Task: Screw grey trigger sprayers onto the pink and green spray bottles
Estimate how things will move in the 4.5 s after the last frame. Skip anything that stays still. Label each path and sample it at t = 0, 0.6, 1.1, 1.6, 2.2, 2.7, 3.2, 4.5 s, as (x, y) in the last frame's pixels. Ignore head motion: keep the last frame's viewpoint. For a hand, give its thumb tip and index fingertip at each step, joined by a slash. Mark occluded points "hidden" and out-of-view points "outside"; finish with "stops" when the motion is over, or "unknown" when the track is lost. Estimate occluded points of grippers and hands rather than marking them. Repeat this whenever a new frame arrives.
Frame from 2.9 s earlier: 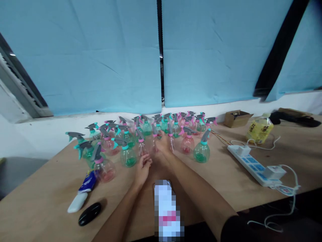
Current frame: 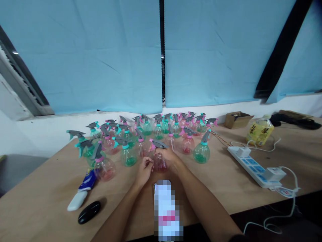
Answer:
pink spray bottle with grey trigger: (160, 157) (159, 158) (159, 155) (157, 147) (155, 140) stops
right hand: (156, 152)/(153, 152) (156, 152)/(152, 151) (155, 148)/(153, 146) (155, 147)/(159, 139) (157, 150)/(160, 139) (158, 151)/(159, 141) (161, 149)/(160, 142) (164, 141)/(173, 135)

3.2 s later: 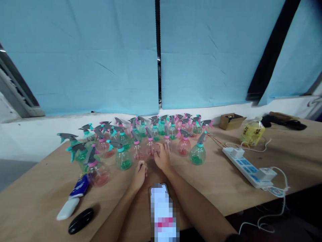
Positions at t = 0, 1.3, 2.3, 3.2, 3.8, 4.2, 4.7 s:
pink spray bottle with grey trigger: (168, 142) (166, 142) (159, 159) (161, 162) stops
left hand: (146, 165)/(145, 168) (149, 164)/(149, 167) (148, 165)/(148, 166) (148, 165)/(149, 167) (149, 164)/(149, 166) (150, 164)/(150, 167) (152, 164)/(152, 166)
right hand: (158, 152)/(157, 144) (161, 143)/(169, 137) (154, 152)/(151, 149) (156, 156)/(151, 155) stops

